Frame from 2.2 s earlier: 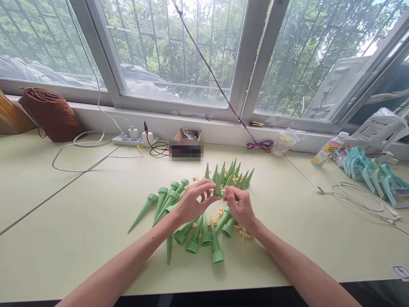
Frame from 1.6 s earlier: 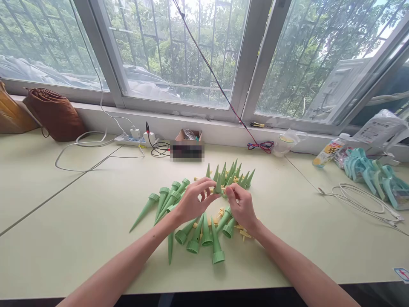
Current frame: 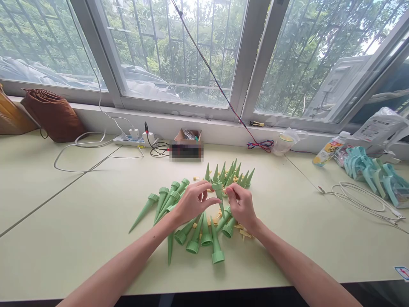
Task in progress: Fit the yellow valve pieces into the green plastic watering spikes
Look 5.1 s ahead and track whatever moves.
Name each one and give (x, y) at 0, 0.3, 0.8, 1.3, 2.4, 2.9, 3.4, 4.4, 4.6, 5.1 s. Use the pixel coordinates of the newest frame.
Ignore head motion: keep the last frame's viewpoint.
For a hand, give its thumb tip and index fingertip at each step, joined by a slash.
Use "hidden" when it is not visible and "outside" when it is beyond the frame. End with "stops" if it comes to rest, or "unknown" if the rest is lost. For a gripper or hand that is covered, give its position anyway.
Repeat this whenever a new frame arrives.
left hand: (222, 200)/(214, 197) (221, 199)/(214, 195) (220, 197)/(212, 196) (206, 177)/(210, 197) (217, 191)/(206, 208) (221, 197)/(208, 204) (222, 201)/(217, 202) (220, 200)/(221, 198) (219, 200)/(225, 193) (215, 195)/(224, 185)

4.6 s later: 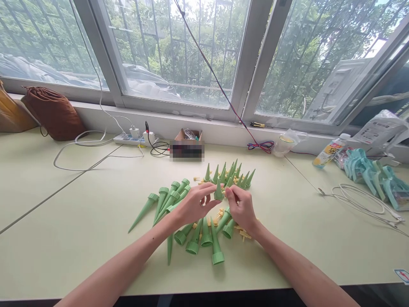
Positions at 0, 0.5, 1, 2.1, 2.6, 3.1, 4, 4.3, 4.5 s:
left hand: (220, 201)/(225, 194) (215, 196)/(225, 186) (218, 188)/(217, 209) (223, 201)/(210, 204) (222, 199)/(221, 200) (217, 195)/(222, 185) (219, 192)/(213, 210) (223, 201)/(213, 207) (224, 204)/(212, 204)

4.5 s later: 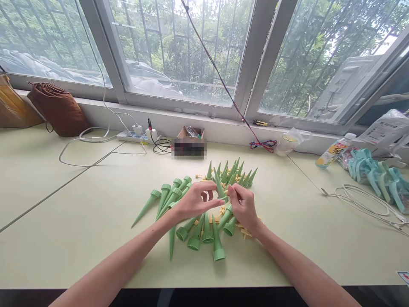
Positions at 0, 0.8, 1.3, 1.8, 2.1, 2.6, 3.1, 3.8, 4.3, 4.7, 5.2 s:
left hand: (225, 202)/(214, 202) (223, 199)/(224, 195) (222, 199)/(220, 198) (216, 195)/(227, 190) (217, 193)/(223, 181) (222, 189)/(218, 206) (225, 197)/(215, 203) (224, 197)/(225, 193) (217, 192)/(227, 187) (217, 193)/(224, 182) (220, 184)/(218, 203)

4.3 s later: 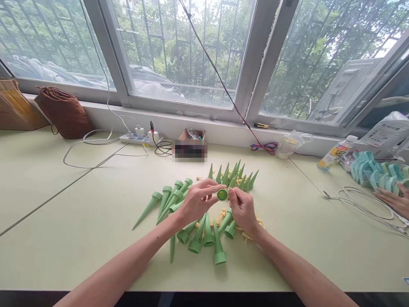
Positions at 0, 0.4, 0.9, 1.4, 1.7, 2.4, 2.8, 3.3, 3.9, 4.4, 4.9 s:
left hand: (218, 194)/(228, 189) (218, 195)/(225, 184) (221, 186)/(219, 205) (221, 191)/(220, 207) (222, 197)/(220, 206) (225, 201)/(225, 200) (223, 199)/(228, 195) (223, 192)/(222, 181) (225, 197)/(219, 207) (225, 201)/(218, 199) (226, 200)/(220, 198)

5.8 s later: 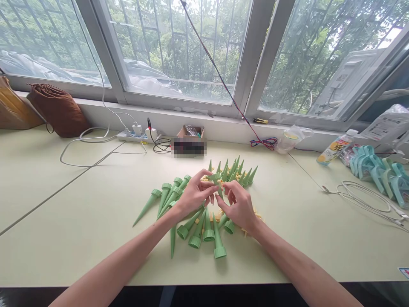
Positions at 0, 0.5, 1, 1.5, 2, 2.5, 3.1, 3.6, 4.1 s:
right hand: (219, 195)/(221, 191) (221, 196)/(216, 194) (221, 194)/(215, 197) (221, 194)/(214, 196) (221, 194)/(216, 198) (219, 196)/(218, 193) (221, 194)/(219, 201) (221, 194)/(217, 199) (218, 195)/(217, 190)

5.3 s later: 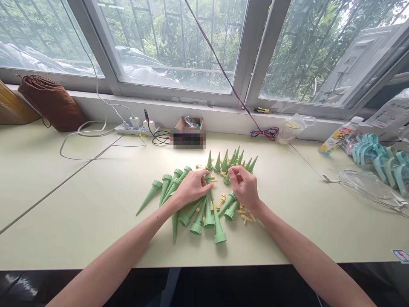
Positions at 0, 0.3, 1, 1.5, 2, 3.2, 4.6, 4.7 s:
green plastic watering spike: (209, 188) (209, 188) (209, 188) (209, 188) (209, 188) (209, 188) (210, 177) (209, 177)
yellow valve piece: hidden hidden hidden (224, 174) (222, 174) (216, 179) (224, 172) (224, 172)
small yellow valve cap: hidden hidden hidden (200, 171) (207, 172) (214, 176) (221, 173) (222, 173)
left hand: (215, 184)/(214, 175) (214, 183)/(213, 175) (202, 176)/(200, 178) (196, 185)/(197, 186) (208, 173)/(205, 175) (213, 169)/(215, 182) (210, 169)/(209, 170) (210, 170)/(210, 171)
right hand: (230, 171)/(228, 175) (230, 172)/(228, 176) (228, 173)/(228, 179) (226, 175)/(228, 182) (224, 177)/(225, 184) (218, 182)/(217, 182) (227, 174)/(225, 172) (227, 174)/(225, 172)

